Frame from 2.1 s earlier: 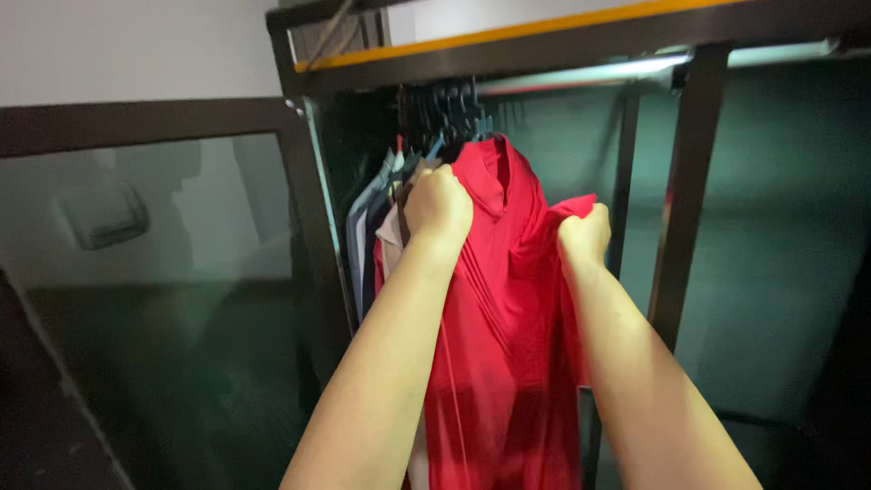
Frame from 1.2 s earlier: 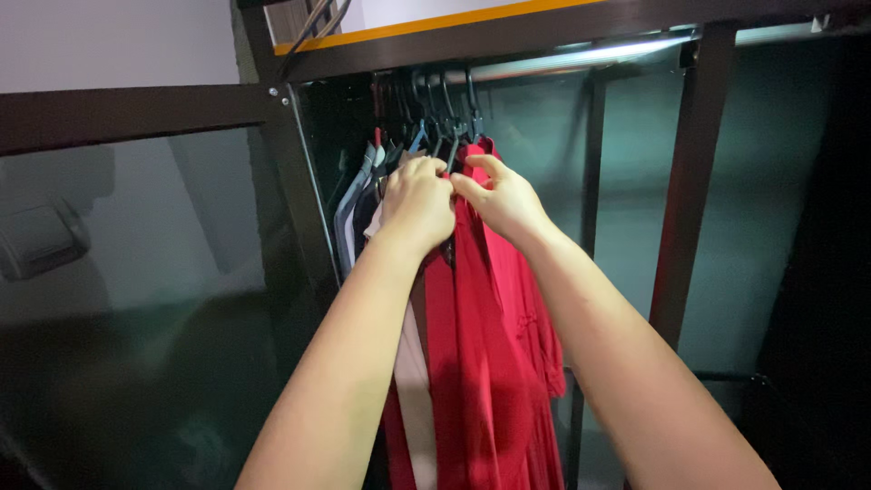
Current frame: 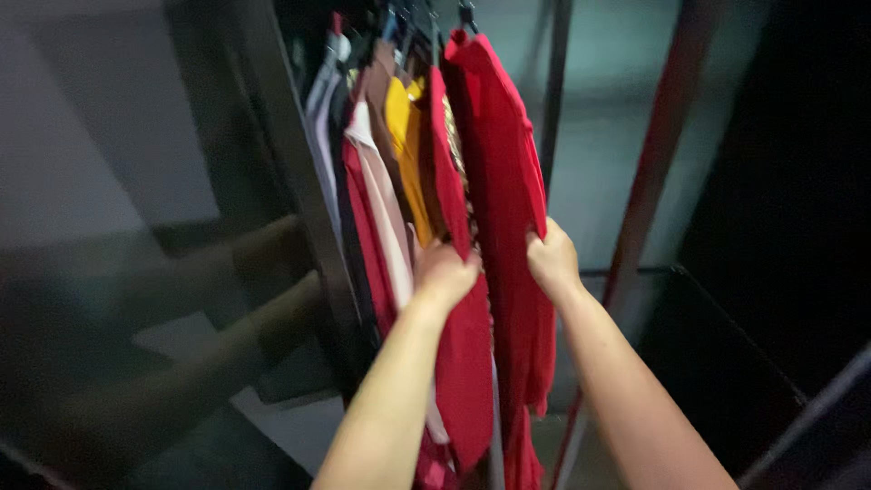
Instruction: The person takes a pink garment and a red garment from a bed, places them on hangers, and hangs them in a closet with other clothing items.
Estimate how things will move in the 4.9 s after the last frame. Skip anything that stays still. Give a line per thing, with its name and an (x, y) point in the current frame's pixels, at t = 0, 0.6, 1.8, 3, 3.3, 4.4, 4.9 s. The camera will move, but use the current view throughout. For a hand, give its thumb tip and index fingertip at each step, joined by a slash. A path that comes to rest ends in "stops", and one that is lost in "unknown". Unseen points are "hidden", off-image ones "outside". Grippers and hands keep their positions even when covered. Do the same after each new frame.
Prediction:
plain red dress on hanger: (514, 245) (530, 270) (501, 245) (458, 211) (476, 244) stops
red gold-embroidered dress on hanger: (463, 272) (438, 298) (446, 279) (412, 228) (427, 280) stops
left hand: (477, 253)/(465, 243) (437, 273)/(428, 276) (483, 75)/(447, 53) (416, 93)/(409, 51) (433, 118)/(416, 59) (420, 87)/outside unknown
right hand: (533, 229)/(529, 224) (574, 264)/(573, 251) (509, 85)/(514, 72) (438, 117)/(447, 87) (469, 141)/(485, 92) (496, 89)/outside (481, 243)/(537, 41)

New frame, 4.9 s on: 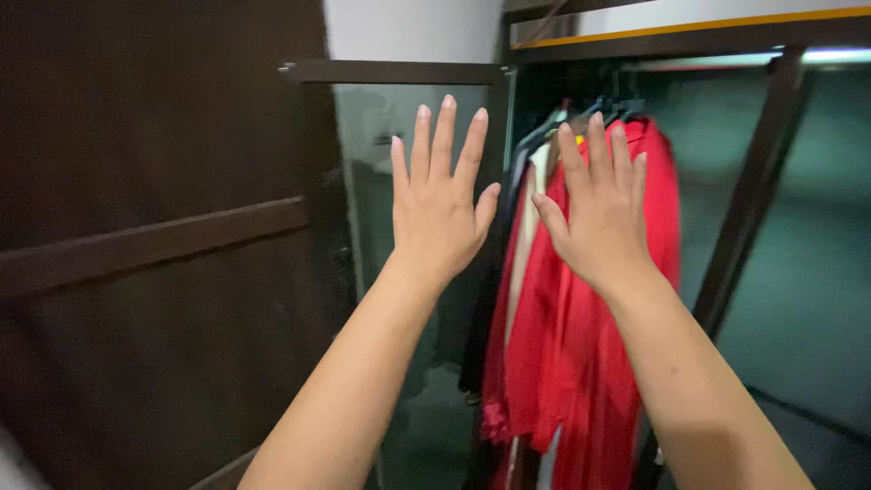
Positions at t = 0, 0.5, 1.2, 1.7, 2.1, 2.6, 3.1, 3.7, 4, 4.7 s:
left hand: (495, 190)/(481, 113) (368, 285)/(329, 200) outside unknown
right hand: (538, 201)/(566, 127) (434, 274)/(458, 190) outside unknown

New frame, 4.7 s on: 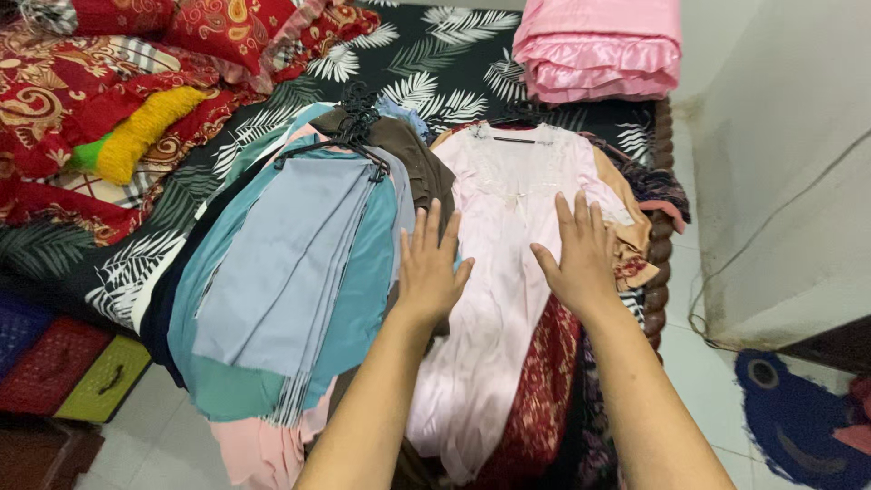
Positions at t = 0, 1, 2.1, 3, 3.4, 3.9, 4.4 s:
pink lace-trimmed robe on black hanger: (493, 272) (493, 272) (521, 267) (530, 275) (546, 284) (522, 300) (536, 288)
left hand: (471, 263)/(455, 211) (484, 235)/(475, 206) (493, 245)/(491, 245) (501, 252)/(491, 242) (511, 291)/(514, 306) (481, 296)/(486, 301) (473, 303)/(469, 300)
right hand: (534, 249)/(562, 196) (535, 239)/(552, 209) (554, 289)/(560, 288) (566, 256)/(563, 252) (601, 234)/(598, 226) (537, 313)/(550, 313) (584, 304)/(581, 299)

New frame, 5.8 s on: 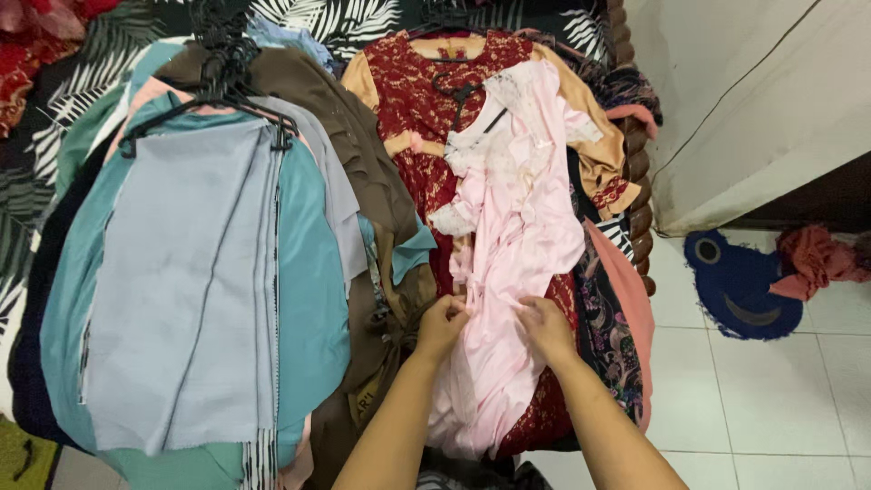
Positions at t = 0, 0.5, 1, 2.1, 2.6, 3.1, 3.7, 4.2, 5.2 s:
pink lace-trimmed robe on black hanger: (506, 265) (501, 262) (506, 261) (520, 253) (520, 249) (523, 247) (514, 245) (514, 236) (505, 250)
left hand: (469, 314)/(463, 313) (473, 284)/(469, 283) (460, 253)/(460, 253) (506, 220)/(511, 227) (488, 235)/(493, 229) (479, 213)/(472, 203) (486, 253)/(492, 235) (486, 233)/(486, 239) (477, 220)/(460, 230)
right hand: (517, 314)/(520, 301) (512, 273)/(507, 275) (544, 244)/(533, 250) (539, 251)/(525, 242) (550, 239)/(541, 229) (571, 230)/(552, 225) (580, 213)/(566, 216) (590, 197)/(585, 196) (525, 243)/(525, 246)

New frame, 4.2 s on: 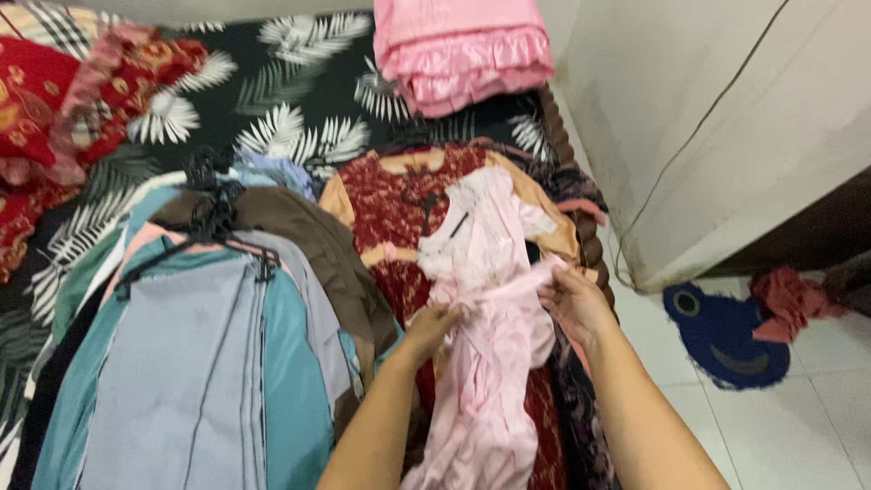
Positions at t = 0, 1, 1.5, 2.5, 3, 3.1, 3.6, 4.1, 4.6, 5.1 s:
pink lace-trimmed robe on black hanger: (490, 316) (483, 335) (489, 329) (486, 325) (488, 317) (485, 316) (474, 318) (533, 406) outside hidden
left hand: (462, 317)/(463, 321) (450, 311)/(435, 321) (453, 315)/(443, 325) (436, 275)/(416, 266) (429, 262)/(424, 261) (423, 261)/(419, 259) (396, 207)/(398, 210) (427, 183)/(433, 181) outside unknown
right hand: (555, 270)/(550, 268) (502, 325)/(502, 327) (523, 309)/(526, 313) (499, 323)/(510, 294) (498, 316)/(507, 291) (500, 322)/(507, 295) (543, 236)/(562, 207) (755, 230)/(746, 223) unknown

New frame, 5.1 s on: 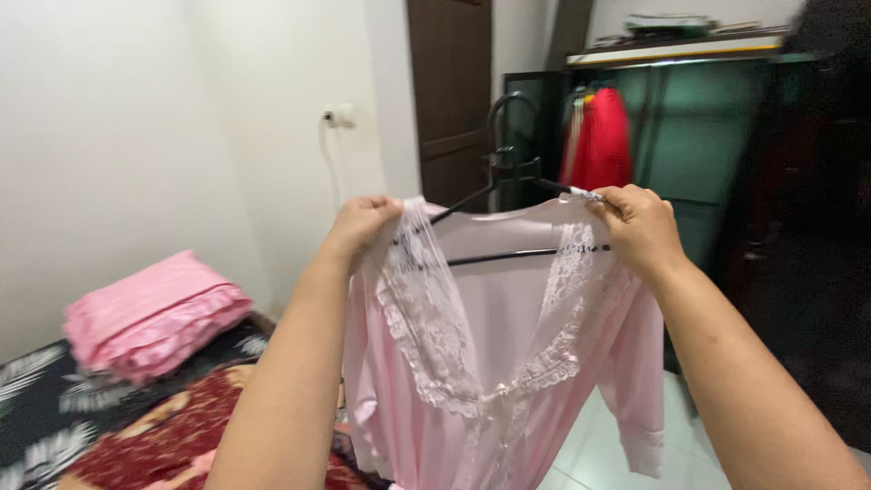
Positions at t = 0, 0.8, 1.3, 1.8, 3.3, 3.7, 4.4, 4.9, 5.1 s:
pink lace-trimmed robe on black hanger: (497, 381) (713, 355) (755, 359) (701, 328) (708, 350) (714, 356) (700, 303) (668, 254) (644, 235)
left hand: (405, 214)/(410, 220) (665, 139)/(642, 130) (707, 174)/(693, 167) (686, 138)/(669, 137) (608, 154)/(616, 150) (663, 181)/(652, 180) (649, 154)/(638, 160) (597, 147)/(587, 154) (581, 138)/(573, 145)
right hand: (590, 205)/(591, 197) outside outside outside outside outside (811, 281)/(824, 278) (759, 232)/(758, 226) (714, 238)/(720, 241)

